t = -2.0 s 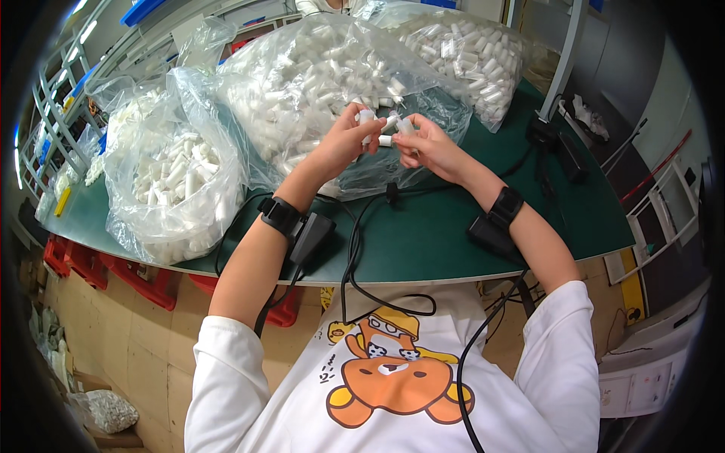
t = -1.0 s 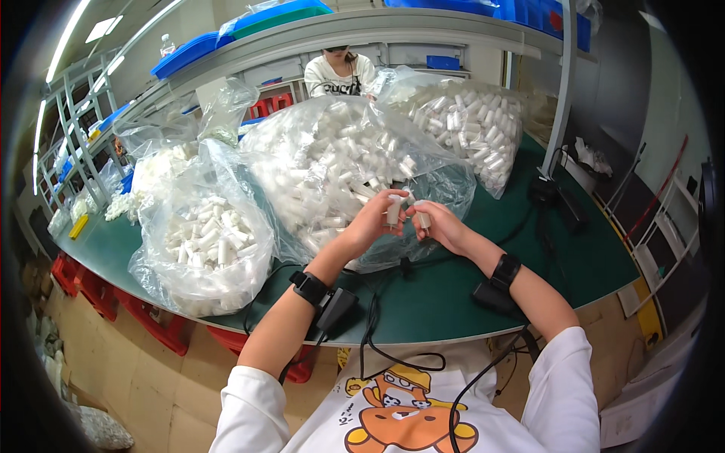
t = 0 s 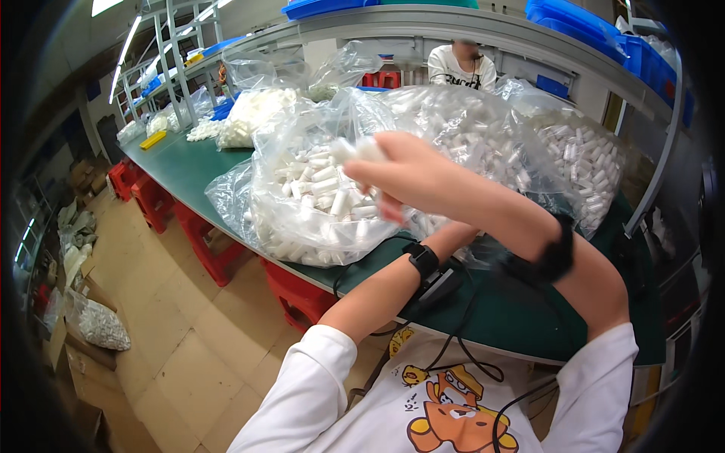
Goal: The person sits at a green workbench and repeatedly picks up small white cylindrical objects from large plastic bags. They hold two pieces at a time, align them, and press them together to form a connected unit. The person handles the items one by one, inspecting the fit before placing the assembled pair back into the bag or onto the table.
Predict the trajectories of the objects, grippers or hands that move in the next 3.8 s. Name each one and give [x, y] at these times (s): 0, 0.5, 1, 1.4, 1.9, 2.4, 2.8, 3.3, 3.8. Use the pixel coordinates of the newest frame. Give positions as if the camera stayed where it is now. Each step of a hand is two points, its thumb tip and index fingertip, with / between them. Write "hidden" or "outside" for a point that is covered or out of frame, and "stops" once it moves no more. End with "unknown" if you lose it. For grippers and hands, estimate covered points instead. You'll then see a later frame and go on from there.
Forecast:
white plastic cylinder with metal pin: [504, 223] [504, 223] [499, 221] [508, 212] [504, 230] [534, 227] [528, 237] [523, 235] [535, 228]
white plastic cylinder with metal pin: hidden hidden hidden hidden hidden [501, 222] [500, 214] [498, 203] [496, 197]
left hand: [498, 213]/[508, 201] [494, 190]/[501, 200] [485, 193]/[494, 198] [496, 201]/[498, 208] [508, 208]/[505, 223] [507, 202]/[507, 217] [507, 208]/[506, 213] [508, 199]/[500, 201] [505, 199]/[501, 204]
right hand: [350, 176]/[367, 181] [461, 189]/[449, 199] [502, 231]/[500, 205] [514, 218]/[520, 194] [512, 229]/[518, 211] [531, 208]/[525, 222] [524, 226]/[521, 236] [526, 218]/[514, 228] [537, 208]/[529, 233]

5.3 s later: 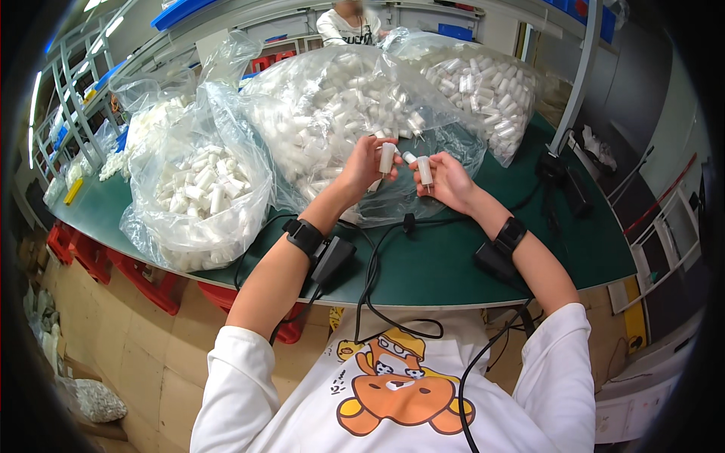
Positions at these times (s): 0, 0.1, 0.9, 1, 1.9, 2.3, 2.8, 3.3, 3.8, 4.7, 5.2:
white plastic cylinder with metal pin: [425, 171] [420, 170] [417, 169] [419, 168] [365, 171] hidden hidden hidden hidden hidden hidden
white plastic cylinder with metal pin: [386, 157] [389, 156] [405, 160] [406, 160] [345, 168] hidden hidden hidden hidden hidden hidden
white plastic cylinder with metal pin: [409, 157] [409, 157] hidden hidden hidden hidden [411, 160] [426, 165] [435, 177] stops
white plastic cylinder with metal pin: hidden hidden hidden hidden hidden hidden hidden [389, 158] [405, 179] [390, 172] [386, 161]
left hand: [377, 135]/[400, 145] [383, 138]/[403, 144] [407, 158]/[407, 148] [405, 156]/[407, 148] [393, 155]/[401, 146] [397, 173]/[402, 164] [392, 185]/[391, 167] [383, 188]/[383, 177] [404, 179]/[410, 171] [400, 157]/[400, 173] [389, 147]/[396, 161]
right hand: [429, 156]/[414, 169] [425, 157]/[410, 168] [415, 167]/[413, 161] [416, 164]/[415, 161] [371, 173]/[373, 152] [234, 150]/[219, 131] [417, 162]/[422, 155] [426, 175]/[427, 167] [437, 160]/[427, 174] [432, 158]/[434, 179] [437, 164]/[436, 180]

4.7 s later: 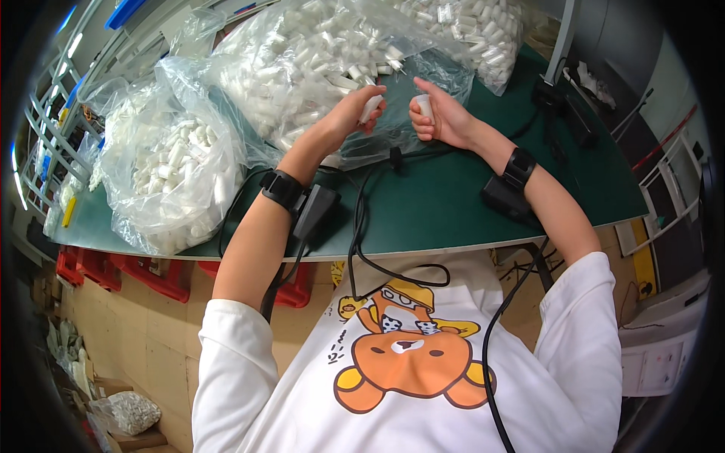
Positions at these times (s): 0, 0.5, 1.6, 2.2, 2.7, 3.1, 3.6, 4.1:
white plastic cylinder with metal pin: [424, 106] [425, 110] [426, 108] [422, 106] [426, 68] hidden hidden hidden
white plastic cylinder with metal pin: [370, 109] [364, 98] [368, 98] [387, 100] [395, 72] hidden hidden hidden
left hand: [379, 92]/[381, 109] [365, 83]/[376, 96] [369, 83]/[368, 103] [389, 100]/[396, 94] [404, 116]/[390, 80] [382, 115]/[386, 98] [380, 121]/[381, 113] [363, 126]/[368, 110]
right hand: [416, 89]/[420, 111] [422, 95]/[423, 112] [422, 88]/[417, 105] [419, 81]/[402, 101] [395, 70]/[399, 71] [181, 118]/[162, 103] [303, 27]/[314, 28] [388, 72]/[390, 56]

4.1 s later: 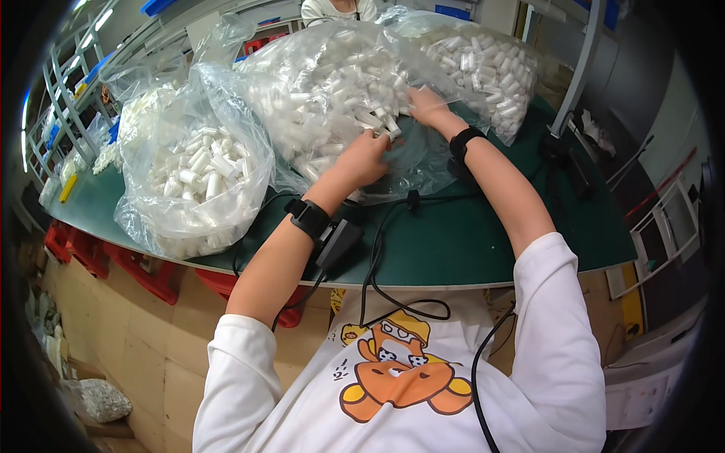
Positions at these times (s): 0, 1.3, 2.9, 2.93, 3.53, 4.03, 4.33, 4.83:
white plastic cylinder with metal pin: hidden [402, 146] [409, 166] [408, 165] [400, 158] [393, 153] [390, 153] [398, 138]
left hand: [381, 163]/[387, 148] [401, 149]/[404, 134] [410, 160]/[416, 166] [409, 158]/[415, 165] [413, 141]/[398, 157] [411, 135]/[400, 152] [406, 133]/[401, 148] [404, 134]/[410, 134]
right hand: [408, 112]/[411, 97] [438, 139]/[429, 150] [444, 128]/[429, 142] [444, 129]/[430, 142] [443, 129]/[435, 147] [436, 141]/[441, 153] [432, 143]/[428, 153] [437, 139]/[417, 144]

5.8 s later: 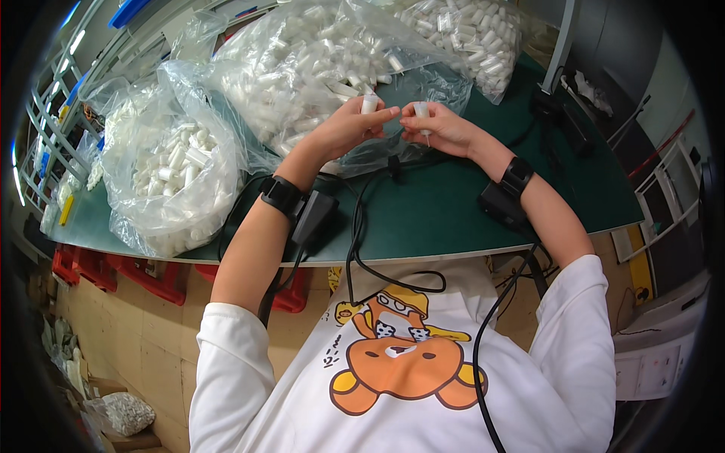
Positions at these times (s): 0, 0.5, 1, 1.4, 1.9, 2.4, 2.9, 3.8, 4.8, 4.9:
white plastic cylinder with metal pin: [369, 108] [371, 104] [373, 112] [375, 119] [358, 93] hidden hidden hidden hidden hidden
white plastic cylinder with metal pin: [423, 116] [426, 118] [423, 112] [427, 118] [387, 81] hidden hidden hidden hidden hidden
white plastic cylinder with metal pin: hidden hidden hidden hidden hidden hidden hidden [373, 125] [416, 110] [414, 112]
left hand: [394, 110]/[384, 116] [391, 99]/[384, 111] [380, 91]/[383, 112] [385, 92]/[385, 117] [363, 79]/[383, 102] [374, 104]/[377, 112] [345, 80]/[350, 81] [370, 111]/[370, 108] [368, 104]/[381, 109] [370, 102]/[380, 112]
right hand: [404, 118]/[406, 118] [416, 99]/[402, 112] [425, 95]/[408, 110] [409, 106]/[407, 117] [348, 99]/[354, 87] [127, 134]/[145, 112] [382, 128]/[386, 110] [379, 133]/[385, 129] [406, 91]/[404, 104] [404, 97]/[402, 110]

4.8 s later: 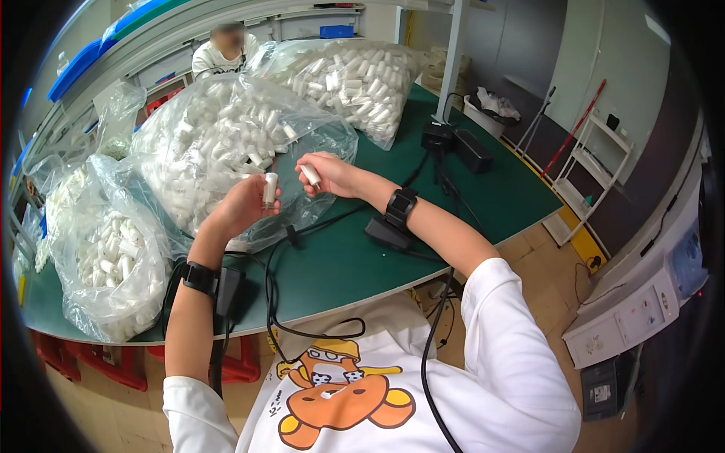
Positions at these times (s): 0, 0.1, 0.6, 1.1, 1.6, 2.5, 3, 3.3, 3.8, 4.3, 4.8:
white plastic cylinder with metal pin: [310, 174] [309, 177] [304, 177] [307, 160] [306, 159] [298, 172] [306, 167] [305, 169] [297, 166] [296, 172] [295, 173]
white plastic cylinder with metal pin: [270, 188] [268, 189] [244, 184] [256, 172] [249, 183] [258, 175] [261, 179] [257, 175] [271, 173] [267, 177] [274, 177]
left hand: [266, 178]/[278, 181] [267, 177]/[277, 184] [248, 165]/[253, 175] [253, 155]/[270, 159] [257, 164]/[256, 178] [271, 167]/[267, 164] [261, 163]/[281, 167] [255, 160]/[277, 159] [273, 167]/[279, 158] [281, 177]/[272, 166] [285, 180]/[276, 181]
right hand: [299, 159]/[299, 171] [297, 165]/[298, 178] [294, 167]/[295, 178] [305, 153]/[296, 155] [305, 158]/[310, 161] [293, 175]/[290, 169] [289, 172]/[293, 174] [288, 172]/[288, 176] [296, 172]/[281, 164] [291, 185]/[285, 169] [289, 192]/[283, 182]

